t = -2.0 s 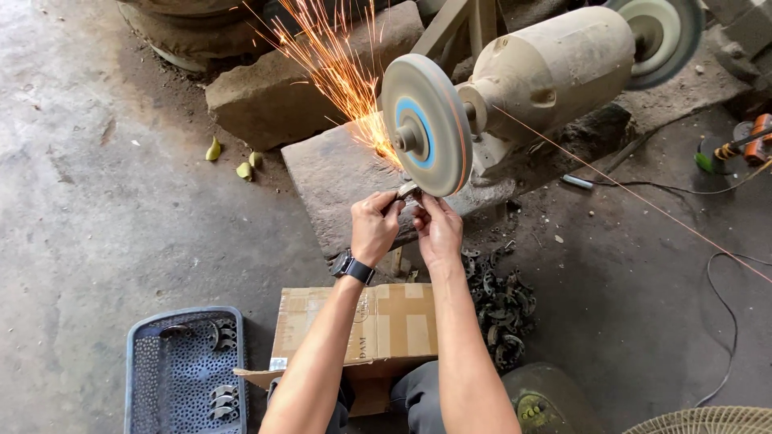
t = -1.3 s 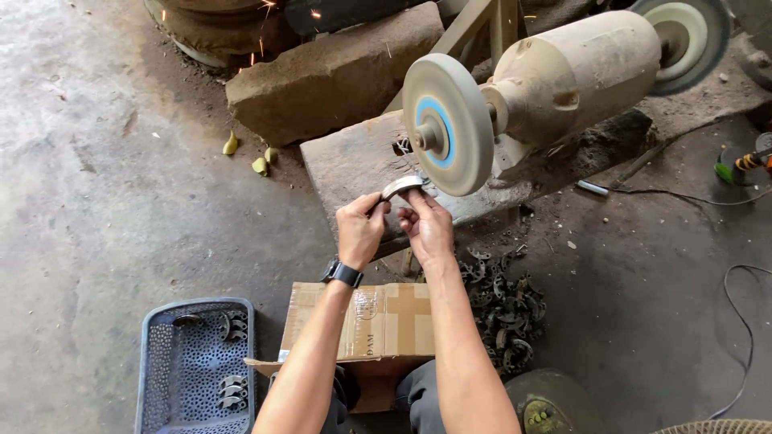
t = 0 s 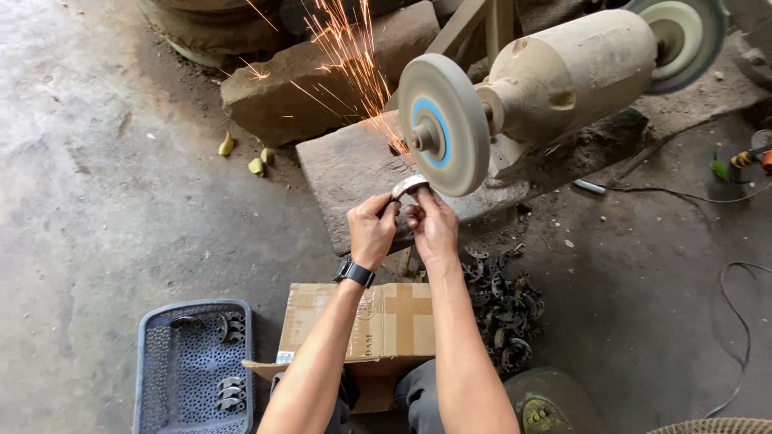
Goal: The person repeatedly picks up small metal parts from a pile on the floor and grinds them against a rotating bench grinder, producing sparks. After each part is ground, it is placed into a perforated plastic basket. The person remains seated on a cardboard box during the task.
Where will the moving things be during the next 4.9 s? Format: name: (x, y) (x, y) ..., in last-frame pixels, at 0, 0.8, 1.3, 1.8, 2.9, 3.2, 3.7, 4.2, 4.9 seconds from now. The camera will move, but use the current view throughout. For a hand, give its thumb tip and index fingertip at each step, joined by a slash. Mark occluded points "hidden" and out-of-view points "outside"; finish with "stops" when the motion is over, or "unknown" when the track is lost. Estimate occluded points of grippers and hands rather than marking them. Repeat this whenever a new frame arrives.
curved metal part: (409, 183) (403, 184) (398, 179) (403, 190) (419, 193) (438, 194) (414, 193) (411, 187) (419, 186)
left hand: (396, 203)/(393, 194) (391, 200)/(390, 190) (380, 198)/(379, 189) (384, 202)/(384, 191) (404, 205)/(404, 197) (419, 195)/(421, 197) (407, 202)/(409, 203) (394, 208)/(393, 206) (398, 200)/(406, 184)
right hand: (423, 189)/(418, 187) (419, 191)/(413, 185) (413, 188)/(405, 184) (415, 198)/(410, 192) (436, 200)/(427, 196) (449, 203)/(439, 200) (437, 194)/(430, 192) (425, 192)/(418, 190) (433, 193)/(428, 187)

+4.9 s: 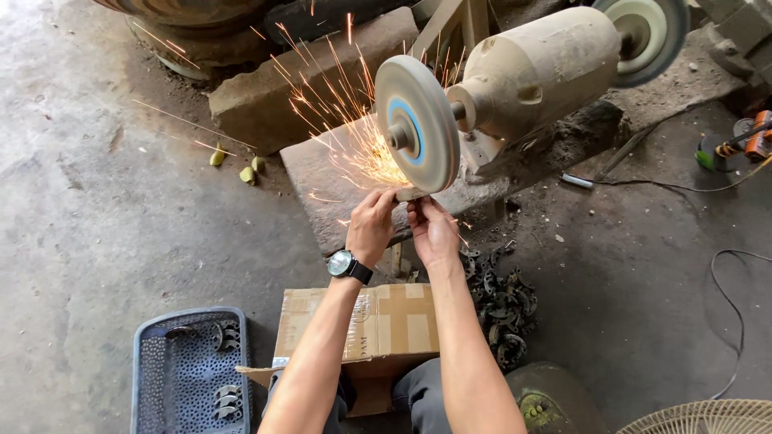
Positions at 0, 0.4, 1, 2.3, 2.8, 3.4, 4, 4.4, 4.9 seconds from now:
curved metal part: (410, 193) (389, 199) (301, 299) (387, 220) (394, 190) (393, 184) (311, 255) (218, 325) (192, 342)
left hand: (389, 207)/(396, 191) (369, 215)/(370, 207) (304, 334)/(307, 314) (370, 238)/(374, 231) (383, 209)/(382, 203) (379, 200)/(380, 193) (314, 290)/(317, 264) (239, 344)/(237, 325) (207, 341)/(206, 344)
right hand: (426, 199)/(421, 193) (402, 200)/(395, 196) (308, 280)/(299, 285) (406, 220)/(398, 215) (412, 193)/(406, 189) (411, 189)/(404, 185) (324, 239)/(307, 243) (218, 322)/(219, 314) (220, 313)/(225, 302)

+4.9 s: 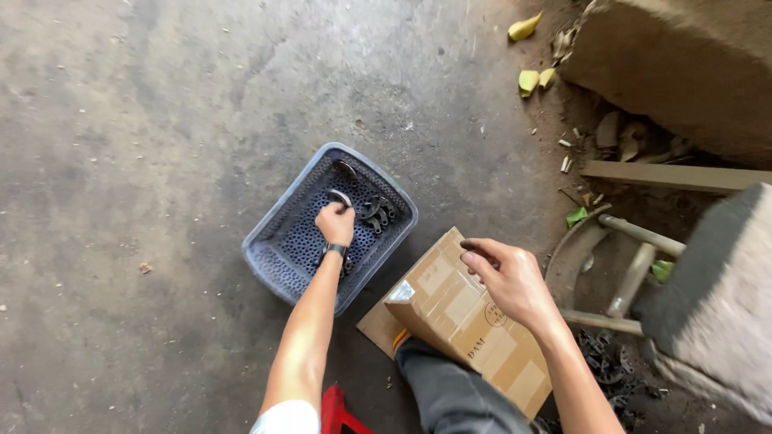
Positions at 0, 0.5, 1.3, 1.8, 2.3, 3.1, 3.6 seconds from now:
curved metal part: (340, 197) (341, 179) (361, 192) stops
left hand: (351, 209)/(348, 209) (348, 193)/(342, 185) outside outside outside outside/(737, 430) outside
right hand: (465, 256)/(466, 242) (485, 258)/(484, 247) outside unknown

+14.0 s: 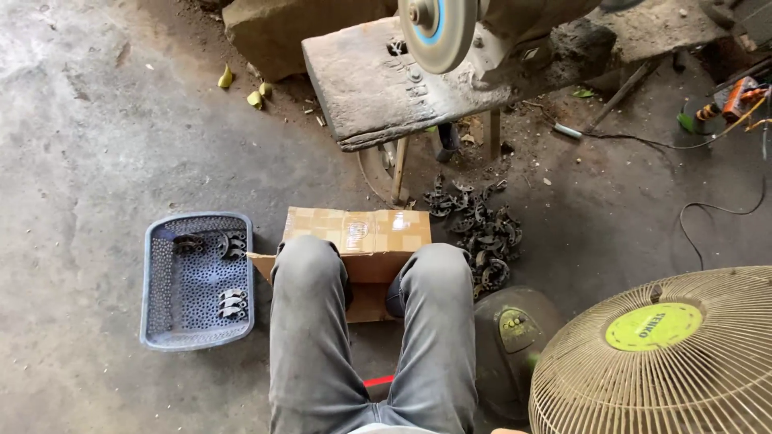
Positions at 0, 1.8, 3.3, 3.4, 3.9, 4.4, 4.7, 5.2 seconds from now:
curved metal part: hidden hidden (474, 214) (473, 198) (431, 142) (416, 127) stops

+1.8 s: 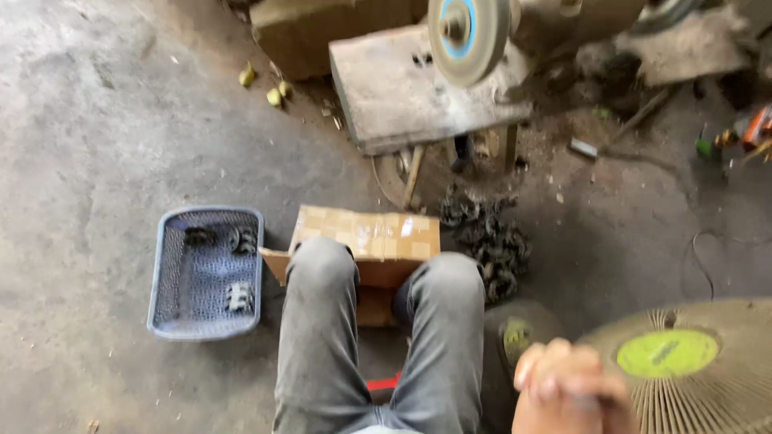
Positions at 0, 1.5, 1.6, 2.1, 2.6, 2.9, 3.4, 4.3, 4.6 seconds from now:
curved metal part: hidden (487, 233) (488, 217) (453, 160) (438, 144) (437, 141) (439, 140) (431, 136) (443, 143)
left hand: outside/(673, 432) (474, 222)/(475, 205) (468, 213)/(473, 189) (447, 165)/(440, 160) (428, 146)/(425, 141) (430, 140)/(427, 133) (435, 139)/(432, 132) (424, 142)/(424, 135) (439, 144)/(437, 136)
right hand: (575, 390)/(571, 388) (499, 228)/(493, 227) (502, 211)/(494, 211) (465, 163)/(461, 163) (453, 152)/(449, 147) (454, 149)/(450, 143) (460, 149)/(455, 144) (449, 142)/(446, 136) (466, 147)/(464, 140)

